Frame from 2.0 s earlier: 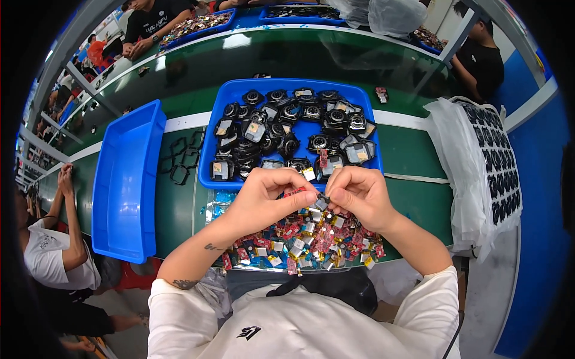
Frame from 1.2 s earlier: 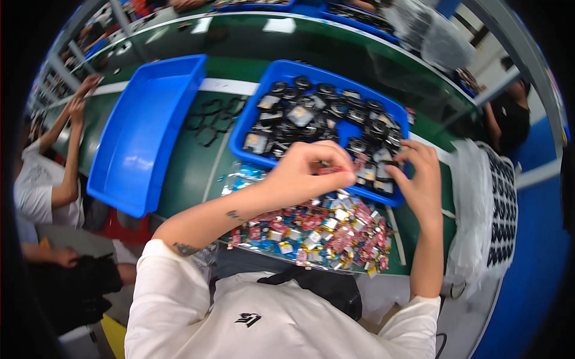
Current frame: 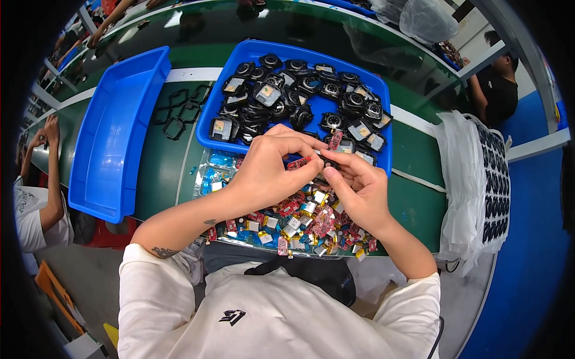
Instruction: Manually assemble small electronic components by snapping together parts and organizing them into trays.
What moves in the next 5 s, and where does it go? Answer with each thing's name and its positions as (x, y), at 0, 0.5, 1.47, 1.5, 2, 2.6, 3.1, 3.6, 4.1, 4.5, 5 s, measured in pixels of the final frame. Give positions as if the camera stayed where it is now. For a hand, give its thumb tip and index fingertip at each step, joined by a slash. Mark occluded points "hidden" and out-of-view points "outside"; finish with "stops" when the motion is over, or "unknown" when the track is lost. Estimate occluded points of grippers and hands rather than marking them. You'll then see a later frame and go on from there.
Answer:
red circuit board with battery: (301, 162) (304, 168) (316, 162) (314, 161) (329, 142) (404, 95) (382, 85) stops
black watch casing: (325, 162) (326, 160) (324, 160) (323, 158) (331, 139) (404, 93) (379, 83) stops
black watch casing with silver back: hidden hidden hidden hidden hidden hidden hidden hidden (514, 195) (498, 180) (475, 161)
red circuit board with battery: hidden hidden hidden hidden hidden hidden hidden (295, 137) (310, 150) (313, 152) (303, 145)
left hand: (317, 165)/(315, 163) (317, 172)/(317, 162) (319, 171)/(316, 168) (317, 169)/(313, 166) (311, 157)/(298, 159) (298, 126)/(300, 147) (284, 113)/(287, 125) (289, 115)/(289, 128) (301, 157)/(303, 143) (303, 162)/(306, 139) (298, 147)/(299, 140)
right hand: (327, 172)/(323, 153) (333, 167)/(328, 152) (333, 170)/(337, 155) (331, 171)/(335, 155) (350, 140)/(349, 128) (414, 90)/(415, 93) (335, 188)/(337, 168) (303, 170)/(308, 164) (322, 143)/(323, 125) (317, 154)/(316, 141) (467, 158)/(478, 151)

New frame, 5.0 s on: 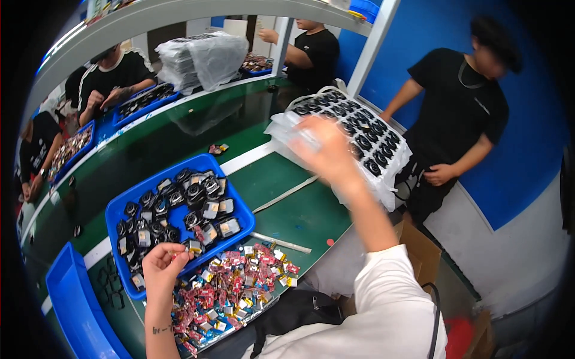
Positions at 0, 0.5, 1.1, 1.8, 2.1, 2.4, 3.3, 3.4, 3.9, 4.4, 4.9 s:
black watch casing with silver back: (307, 139) (295, 135) (183, 227) stops
red circuit board with battery: (186, 251) (168, 247) (194, 246) (197, 251) (195, 248) (198, 251) (200, 256) (198, 258) (204, 241) (208, 244) (188, 250)
left hand: (184, 255)/(182, 251) (178, 244)/(171, 232) (204, 258)/(195, 245) (194, 257)/(188, 251) (188, 252)/(186, 249) (196, 259)/(182, 242) (197, 264)/(192, 258) (198, 265)/(190, 259) (204, 253)/(206, 252) (208, 256)/(207, 253) (181, 249)/(184, 249)
right hand: (297, 146)/(301, 131) (292, 152)/(289, 129) (206, 240)/(195, 232) (207, 250)/(201, 245) (207, 246)/(201, 242) (207, 247)/(200, 245) (206, 249)/(201, 245) (205, 249)/(198, 246) (219, 244)/(209, 241) (221, 247)/(220, 241) (211, 249)/(205, 240)

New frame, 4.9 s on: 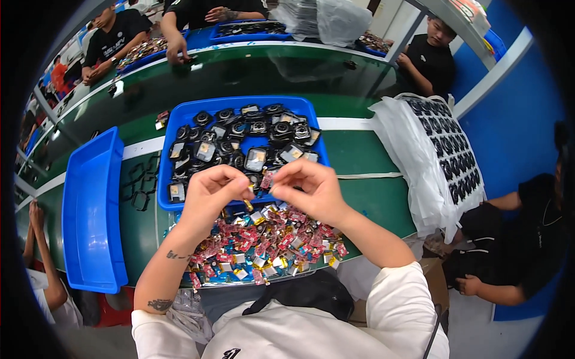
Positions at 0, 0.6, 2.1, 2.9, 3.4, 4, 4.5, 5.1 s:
red circuit board with battery: (252, 187) (196, 155) (250, 197) (266, 190) (267, 193) (248, 187) (220, 91) hidden
black watch casing: hidden hidden (267, 193) (270, 188) (270, 190) (246, 185) (214, 88) hidden
left hand: (244, 182)/(247, 183) (183, 144)/(190, 147) (255, 196)/(256, 194) (261, 199)/(260, 190) (261, 198)/(261, 196) (245, 191)/(239, 193) (199, 83)/(191, 90) (189, 81)/(192, 85)
right hand: (276, 196)/(275, 184) (275, 210)/(263, 202) (267, 201)/(261, 182) (277, 186)/(273, 174) (275, 196)/(274, 182) (263, 196)/(261, 180) (253, 207)/(252, 196) (244, 212)/(246, 209)

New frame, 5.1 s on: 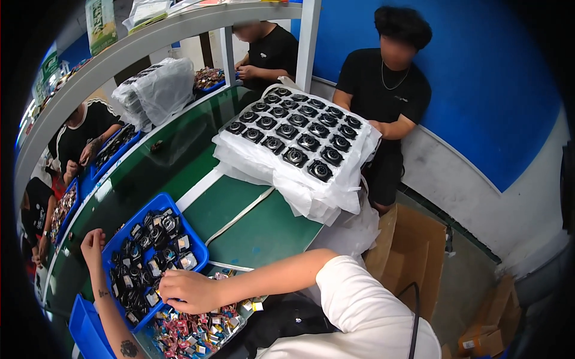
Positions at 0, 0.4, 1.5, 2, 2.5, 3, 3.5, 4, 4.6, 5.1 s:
red circuit board with battery: hidden hidden (175, 291) (179, 306) (169, 306) (171, 310) (173, 309) (172, 315) (155, 313) (154, 307)
left hand: (95, 230)/(100, 231) (62, 310)/(71, 291) (167, 304)/(162, 291) (175, 308)/(171, 303) (171, 315)/(162, 313) (177, 316)/(170, 313) (174, 312)/(169, 314) (170, 313)/(169, 314) (153, 311)/(155, 315) (157, 305)/(159, 307)
right hand: (172, 306)/(171, 304) (169, 301)/(162, 294) (183, 295)/(166, 280) (183, 303)/(172, 290) (173, 308)/(166, 304) (174, 312)/(172, 305) (174, 310)/(177, 304) (175, 312)/(177, 308) (173, 301)/(173, 299) (179, 241)/(178, 236)

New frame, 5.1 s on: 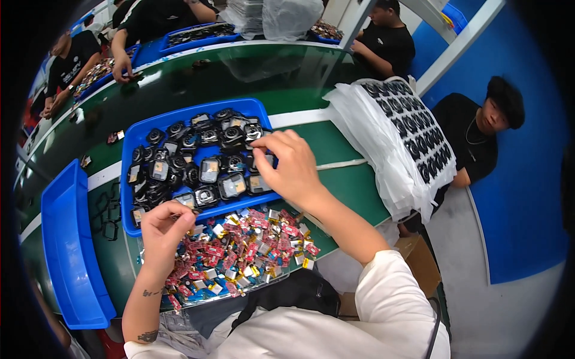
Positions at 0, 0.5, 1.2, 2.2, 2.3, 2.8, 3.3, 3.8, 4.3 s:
red circuit board with battery: (184, 215) (192, 214) (210, 188) (244, 176) (248, 173) (267, 169) (242, 161) (209, 72) (180, 103)
black watch casing: (264, 160) (260, 150) (235, 176) (249, 171) (250, 170) (259, 169) (242, 157) (203, 71) (178, 103)
left hand: (191, 215)/(191, 218) (193, 215)/(194, 217) (225, 183)/(225, 179) (234, 185)/(233, 187) (231, 184)/(231, 186) (222, 177)/(214, 172) (217, 168)/(211, 165) (188, 79)/(181, 83) (171, 101)/(167, 102)
right hand: (260, 155)/(261, 149) (259, 153)/(255, 133) (238, 181)/(230, 165) (248, 171)/(247, 162) (245, 173)/(245, 165) (238, 176)/(243, 166) (238, 175)/(231, 148) (235, 177)/(227, 171) (227, 194)/(219, 190)

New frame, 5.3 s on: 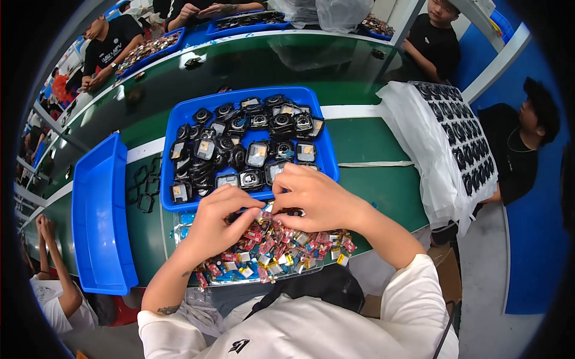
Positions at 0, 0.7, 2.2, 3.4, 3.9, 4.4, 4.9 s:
red circuit board with battery: (267, 214) (264, 209) (264, 211) (243, 195) (241, 187) (246, 182) hidden
black watch casing: hidden hidden (275, 170) (275, 170) (287, 169) (396, 95) hidden
left hand: (253, 211)/(257, 204) (253, 214)/(256, 207) (261, 217)/(259, 210) (259, 197)/(261, 197) (260, 186)/(263, 190) (266, 184)/(267, 188) (262, 189)/(266, 191)
right hand: (283, 224)/(282, 211) (276, 212)/(277, 205) (273, 210)/(269, 202) (291, 164)/(281, 142) (298, 171)/(288, 157) (392, 97)/(391, 83) (515, 204)/(522, 221)

